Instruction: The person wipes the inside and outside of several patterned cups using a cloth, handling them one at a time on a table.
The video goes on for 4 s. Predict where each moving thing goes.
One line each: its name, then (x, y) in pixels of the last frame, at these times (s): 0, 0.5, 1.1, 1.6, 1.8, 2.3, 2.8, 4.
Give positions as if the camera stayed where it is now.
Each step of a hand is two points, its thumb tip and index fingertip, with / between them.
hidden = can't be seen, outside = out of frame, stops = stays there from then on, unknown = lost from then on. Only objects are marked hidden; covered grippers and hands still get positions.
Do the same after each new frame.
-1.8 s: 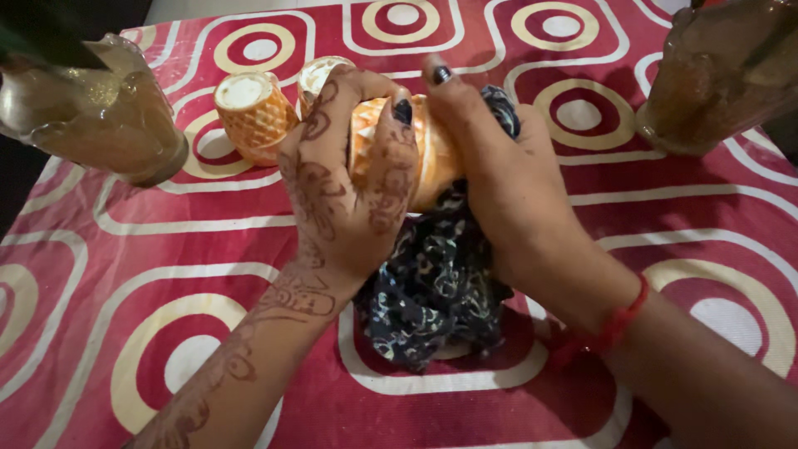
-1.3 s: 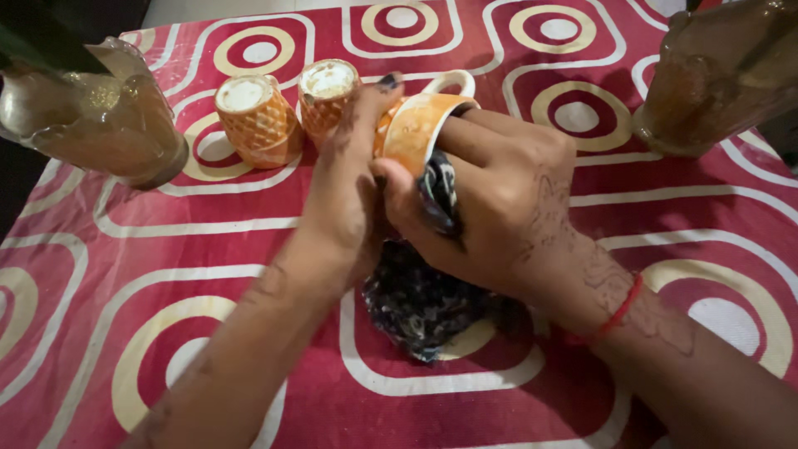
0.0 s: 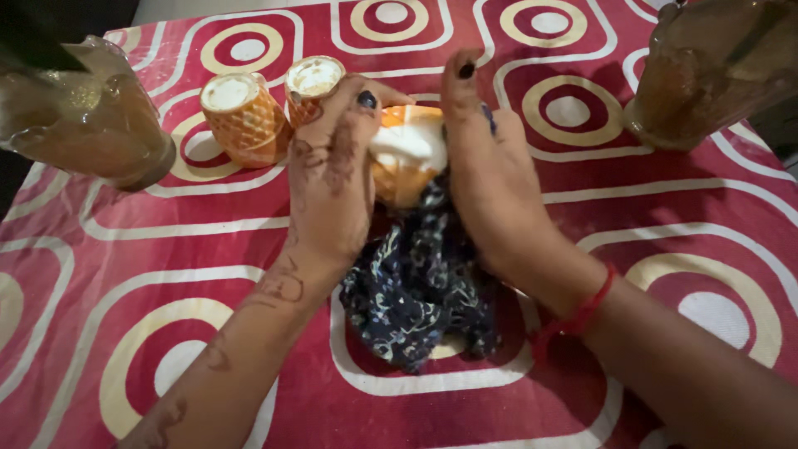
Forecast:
dark floral cloth: (418, 289) (424, 294) (424, 284) (419, 296) (411, 290) (415, 298) (406, 299) (402, 291)
left hand: (368, 107)/(400, 115) (375, 101)/(397, 148) (408, 102)/(404, 105) (381, 107)/(407, 123) (360, 90)/(387, 119) (382, 120)/(403, 122) (379, 107)/(395, 138) (380, 117)/(388, 113)
right hand: (458, 87)/(438, 171) (388, 146)/(397, 161) (471, 80)/(467, 116) (381, 155)/(402, 181) (417, 119)/(425, 183) (419, 118)/(417, 175) (385, 153)/(388, 184) (428, 109)/(397, 122)

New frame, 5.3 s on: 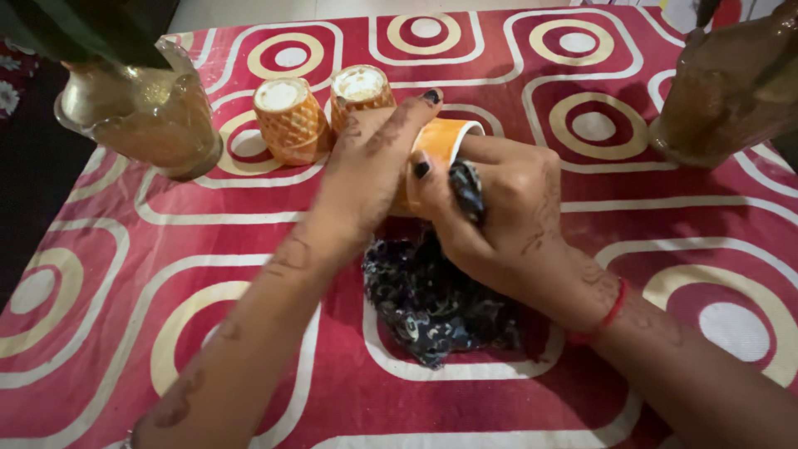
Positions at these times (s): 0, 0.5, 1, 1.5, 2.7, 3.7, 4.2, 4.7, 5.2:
orange patterned cup: (434, 156) (438, 158) (443, 163) (443, 147) (417, 161) (440, 150) (426, 143) (429, 141) (436, 150)
dark floral cloth: (431, 299) (440, 288) (439, 301) (444, 288) (430, 284) (441, 277) stops
left hand: (417, 120)/(437, 121) (445, 130)/(449, 93) (424, 106)/(451, 117) (413, 85)/(428, 100) (396, 94)/(429, 119) (425, 107)/(439, 116) (404, 91)/(430, 100) (437, 112)/(445, 104) (403, 86)/(413, 93)
right hand: (426, 158)/(425, 184) (481, 105)/(452, 132) (435, 143)/(449, 185) (483, 92)/(456, 127) (410, 149)/(432, 172) (466, 105)/(446, 133) (459, 98)/(453, 155) (469, 100)/(443, 150) (445, 112)/(424, 136)

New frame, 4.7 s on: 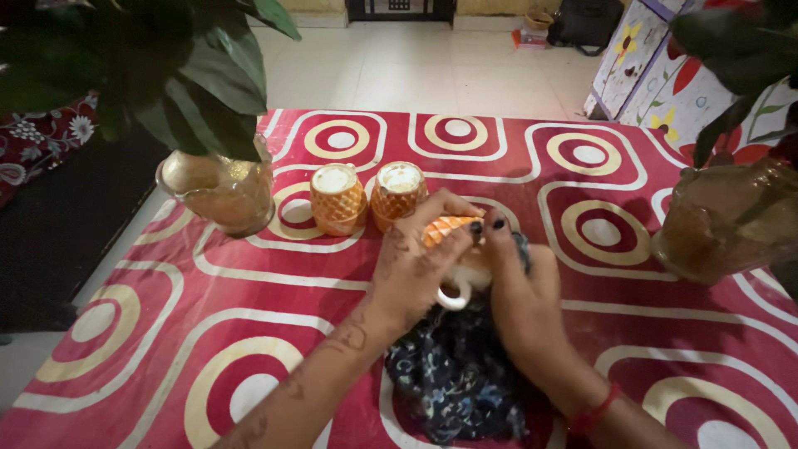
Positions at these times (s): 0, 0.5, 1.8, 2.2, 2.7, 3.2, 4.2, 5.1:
orange patterned cup: (459, 252) (463, 258) (461, 269) (459, 273) (463, 267) stops
left hand: (468, 232)/(474, 224) (441, 204)/(447, 205) (453, 233)/(451, 237) (454, 229)/(453, 235) (467, 251)/(486, 223) (474, 240)/(469, 229) (450, 221)/(455, 232) (467, 228)/(462, 225)
right hand: (494, 224)/(470, 259) (474, 233)/(455, 246) (483, 244)/(471, 271) (476, 251)/(475, 293) (497, 232)/(480, 238) (500, 236)/(487, 261) (475, 238)/(467, 277) (491, 229)/(471, 267)

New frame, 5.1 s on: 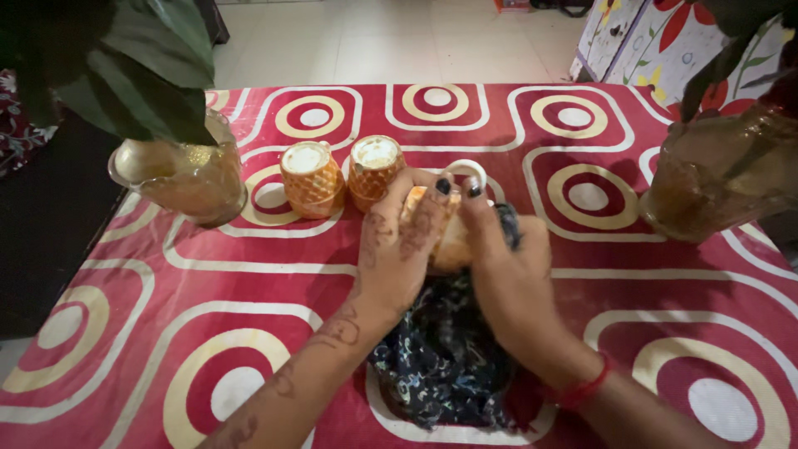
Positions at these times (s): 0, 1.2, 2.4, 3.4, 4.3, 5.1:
left hand: (447, 193)/(443, 191) (439, 203)/(450, 177) (438, 188)/(437, 205) (442, 205)/(440, 206) (434, 195)/(435, 199) (452, 232)/(449, 197)
right hand: (473, 193)/(455, 234) (451, 205)/(441, 224) (467, 193)/(464, 243) (496, 193)/(481, 225) (466, 199)/(463, 247) (478, 213)/(470, 257)

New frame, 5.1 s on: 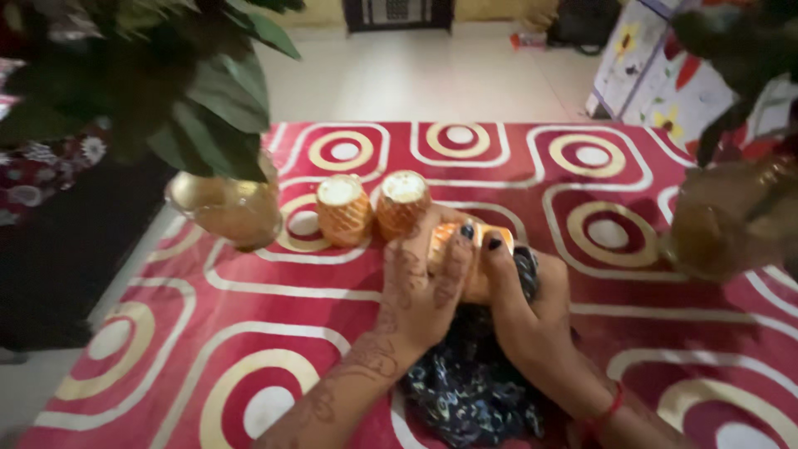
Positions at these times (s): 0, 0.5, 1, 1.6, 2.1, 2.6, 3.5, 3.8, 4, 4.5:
orange patterned cup: (474, 262) (492, 250) (460, 234) (455, 248) (458, 211) (394, 186) (449, 258) (452, 257) stops
dark floral cloth: (471, 379) (500, 318) (448, 310) (438, 334) (459, 317) (413, 280) (465, 302) (469, 307) (483, 303) (481, 312)
left hand: (471, 264)/(469, 230) (477, 228)/(470, 234) (428, 196)/(432, 204) (441, 202)/(450, 214) (452, 185)/(450, 190) (357, 145)/(395, 160) (424, 220)/(431, 223) (420, 238)/(427, 228) (432, 261)/(432, 221) (433, 257)/(434, 220)
right hand: (495, 245)/(487, 286) (527, 226)/(517, 236) (470, 217)/(474, 245) (464, 232)/(472, 257) (474, 181)/(461, 210) (424, 202)/(431, 158) (474, 253)/(466, 233) (469, 247)/(459, 235) (472, 242)/(450, 248) (470, 239)/(452, 248)

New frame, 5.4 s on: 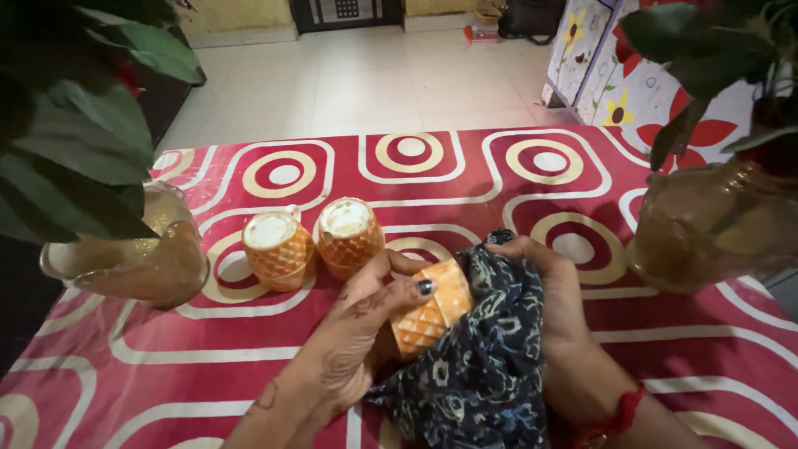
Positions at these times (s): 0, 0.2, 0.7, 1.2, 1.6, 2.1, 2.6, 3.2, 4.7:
orange patterned cup: (429, 308) (425, 313) (415, 289) (380, 279) (380, 282) (394, 281) (383, 283) (382, 283) (378, 275)
dark floral cloth: (480, 355) (483, 355) (487, 337) (421, 352) (417, 361) (428, 377) (413, 369) (414, 370) (409, 375)
left hand: (422, 289)/(416, 267) (415, 299)/(437, 263) (388, 252)/(418, 256) (351, 240)/(387, 239) (362, 245)/(390, 247) (370, 249)/(404, 254) (361, 252)/(395, 249) (356, 254)/(394, 253) (352, 248)/(393, 248)
right hand: (498, 249)/(481, 254) (500, 243)/(485, 250) (531, 224)/(510, 235) (416, 342)/(404, 282) (438, 340)/(402, 291) (429, 344)/(421, 282) (403, 334)/(406, 275) (408, 351)/(402, 286) (425, 351)/(401, 281)

